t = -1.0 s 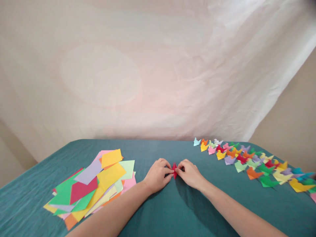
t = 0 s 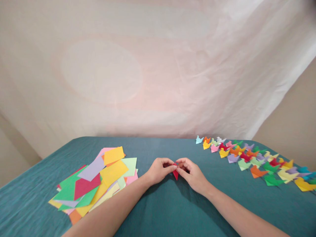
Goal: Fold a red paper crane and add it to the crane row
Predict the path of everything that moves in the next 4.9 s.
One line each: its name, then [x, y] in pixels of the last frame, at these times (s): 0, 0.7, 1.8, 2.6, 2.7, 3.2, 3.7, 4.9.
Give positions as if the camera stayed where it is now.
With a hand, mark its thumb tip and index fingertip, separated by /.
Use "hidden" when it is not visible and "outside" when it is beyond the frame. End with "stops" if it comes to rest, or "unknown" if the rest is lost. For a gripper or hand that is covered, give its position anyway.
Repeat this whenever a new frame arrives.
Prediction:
red origami paper crane: [176, 172] [176, 171] [176, 170] [176, 164] [176, 163] [178, 172] stops
left hand: [177, 167]/[177, 169] [177, 166]/[174, 169] [178, 166]/[176, 169] [177, 162]/[175, 165] [178, 164]/[176, 166] [180, 170]/[177, 173] [180, 172]/[178, 175] [180, 170]/[180, 175]
right hand: [176, 168]/[176, 164] [175, 170]/[177, 177] [176, 171]/[179, 178] [175, 169]/[177, 179] [175, 169]/[176, 178] [182, 162]/[178, 163] [181, 165]/[175, 164] [181, 167]/[179, 161]

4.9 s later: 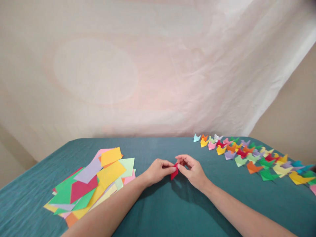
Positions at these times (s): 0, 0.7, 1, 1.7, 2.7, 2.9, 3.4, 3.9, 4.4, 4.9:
left hand: [177, 169]/[178, 174] [177, 166]/[176, 171] [177, 166]/[177, 169] [177, 168]/[178, 167] [177, 164]/[178, 165] [177, 164]/[177, 165] [177, 164]/[177, 165] [177, 163]/[177, 166] [176, 160]/[177, 165] [176, 161]/[176, 163]
right hand: [178, 166]/[176, 159] [179, 165]/[177, 163] [179, 164]/[178, 165] [180, 165]/[178, 167] [179, 165]/[176, 166] [179, 165]/[177, 165] [179, 165]/[178, 166] [180, 165]/[178, 165] [179, 166]/[177, 168] [178, 167]/[176, 171]

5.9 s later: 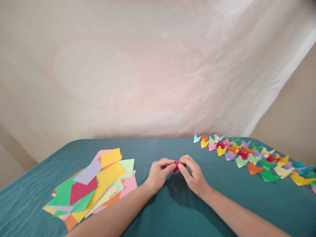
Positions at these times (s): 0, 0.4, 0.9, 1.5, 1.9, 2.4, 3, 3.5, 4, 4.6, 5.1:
left hand: [177, 165]/[178, 165] [173, 163]/[173, 157] [172, 168]/[172, 160] [169, 173]/[176, 172] [171, 174]/[175, 171] [171, 175]/[175, 171] [173, 173]/[175, 171] [174, 174]/[174, 174] [174, 170]/[174, 172] stops
right hand: [181, 165]/[179, 168] [178, 164]/[179, 170] [177, 166]/[178, 171] [177, 168]/[179, 170] [175, 169]/[179, 169] [175, 179]/[179, 169] [181, 174]/[177, 173] [179, 173]/[177, 175] [178, 170]/[178, 173] stops

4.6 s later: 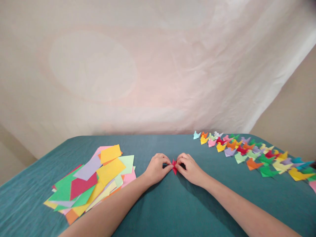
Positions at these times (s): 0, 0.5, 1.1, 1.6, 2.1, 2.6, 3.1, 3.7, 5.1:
left hand: [173, 166]/[173, 168] [172, 165]/[172, 167] [173, 165]/[171, 166] [173, 167]/[174, 165] [170, 170]/[176, 166] [170, 172]/[176, 165] [171, 172]/[175, 166] [170, 173]/[173, 167] [171, 169]/[172, 170]

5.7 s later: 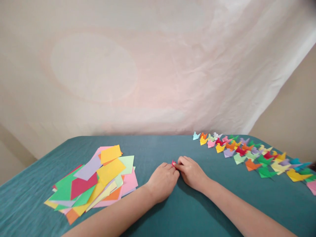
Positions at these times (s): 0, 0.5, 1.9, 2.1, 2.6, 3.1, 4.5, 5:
left hand: [175, 178]/[177, 177] [176, 178]/[177, 176] [172, 167]/[173, 163] [172, 167]/[172, 163] [173, 167]/[173, 167] [174, 163]/[175, 165] [174, 165]/[176, 164] [176, 167]/[178, 163]

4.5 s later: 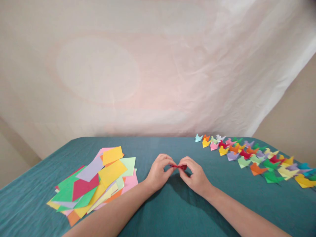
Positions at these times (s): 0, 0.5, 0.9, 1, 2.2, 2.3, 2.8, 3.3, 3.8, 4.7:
left hand: [175, 167]/[178, 167] [178, 170]/[180, 166] [177, 172]/[179, 168] [177, 174]/[179, 169] [175, 170]/[179, 168] [174, 170]/[180, 167] [174, 174]/[180, 168] [174, 176]/[180, 171] [175, 175]/[180, 170] [176, 176]/[178, 172]

